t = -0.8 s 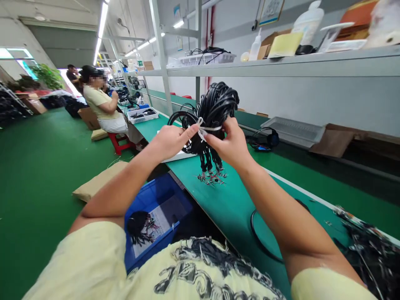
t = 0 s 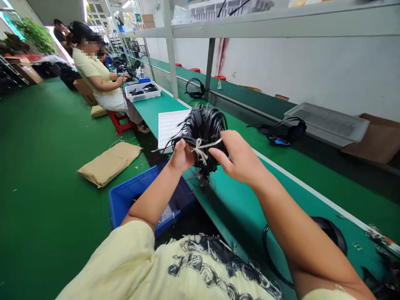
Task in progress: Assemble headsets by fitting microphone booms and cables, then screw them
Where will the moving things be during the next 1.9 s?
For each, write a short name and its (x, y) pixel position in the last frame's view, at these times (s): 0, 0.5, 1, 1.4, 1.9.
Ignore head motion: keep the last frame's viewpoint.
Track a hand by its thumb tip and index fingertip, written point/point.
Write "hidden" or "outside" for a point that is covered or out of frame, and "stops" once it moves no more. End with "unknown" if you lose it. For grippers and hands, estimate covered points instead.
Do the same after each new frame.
bundle of black cables: (203, 137) (200, 141) (195, 142) (195, 143) (187, 137)
white tie string: (201, 148) (205, 140) (199, 143) (200, 146) (188, 164)
left hand: (187, 140)/(201, 141) (200, 139)/(205, 137) (180, 138)/(202, 133) (186, 140)/(202, 139) (167, 134)/(187, 133)
right hand: (211, 152)/(218, 150) (215, 146)/(222, 135) (210, 151)/(202, 145) (207, 151)/(206, 152) (213, 200)/(209, 201)

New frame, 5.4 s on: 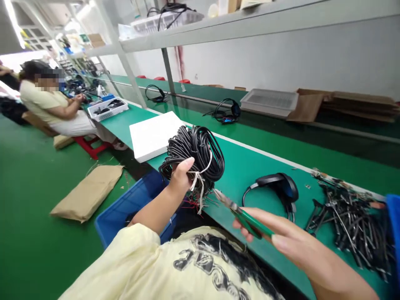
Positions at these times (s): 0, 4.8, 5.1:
bundle of black cables: (194, 160) (174, 167) (174, 149)
right hand: (271, 233)/(241, 211) (187, 134)/(180, 138) (191, 132)/(190, 132)

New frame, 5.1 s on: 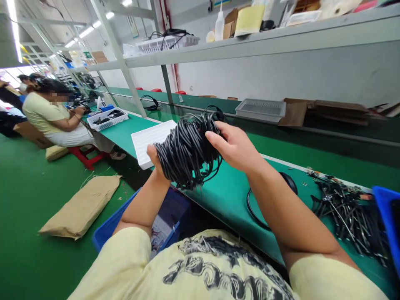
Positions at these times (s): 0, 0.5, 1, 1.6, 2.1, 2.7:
left hand: (147, 145)/(180, 131) (154, 148)/(185, 133) (154, 147)/(175, 136) unknown
right hand: (206, 136)/(202, 137) (210, 139)/(201, 142) (208, 149)/(200, 126) (215, 146)/(202, 129) (213, 146)/(201, 126) (213, 135)/(207, 122)

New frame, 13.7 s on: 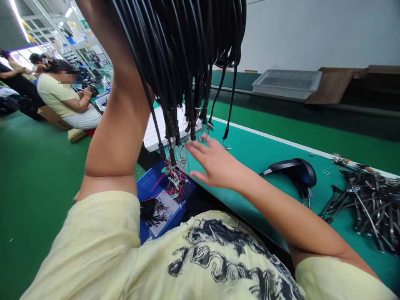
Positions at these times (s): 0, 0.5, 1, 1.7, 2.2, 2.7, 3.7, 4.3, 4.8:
bundle of black cables: hidden hidden (201, 100) (206, 118) (204, 114) stops
black and blue headset: (291, 177) (291, 177) (291, 177) (291, 177) (291, 177) (243, 139) (236, 157) (229, 138) (228, 151)
right hand: (191, 179)/(182, 155) (268, 68)/(260, 31) (210, 94)/(212, 98) (217, 109)/(220, 107) (221, 118)/(219, 112) (245, 147)/(241, 143) (232, 143)/(245, 133) (236, 141)/(243, 135) (265, 127)/(266, 129)

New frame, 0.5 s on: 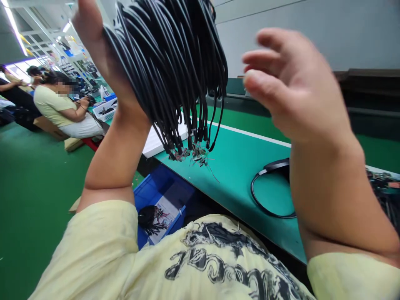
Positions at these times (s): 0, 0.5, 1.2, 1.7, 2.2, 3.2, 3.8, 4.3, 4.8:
bundle of black cables: hidden (196, 105) (203, 122) (200, 118) stops
black and blue headset: (275, 188) (275, 188) (275, 188) (275, 188) (238, 134) (237, 136) (227, 138) (235, 131) (235, 130)
right hand: (250, 78)/(241, 44) (204, 99)/(206, 103) (213, 113)/(215, 111) (216, 121)/(215, 115) (241, 149)/(238, 145) (229, 146)/(241, 136) (233, 143)/(239, 138) (260, 129)/(261, 131) (242, 125)/(241, 128)

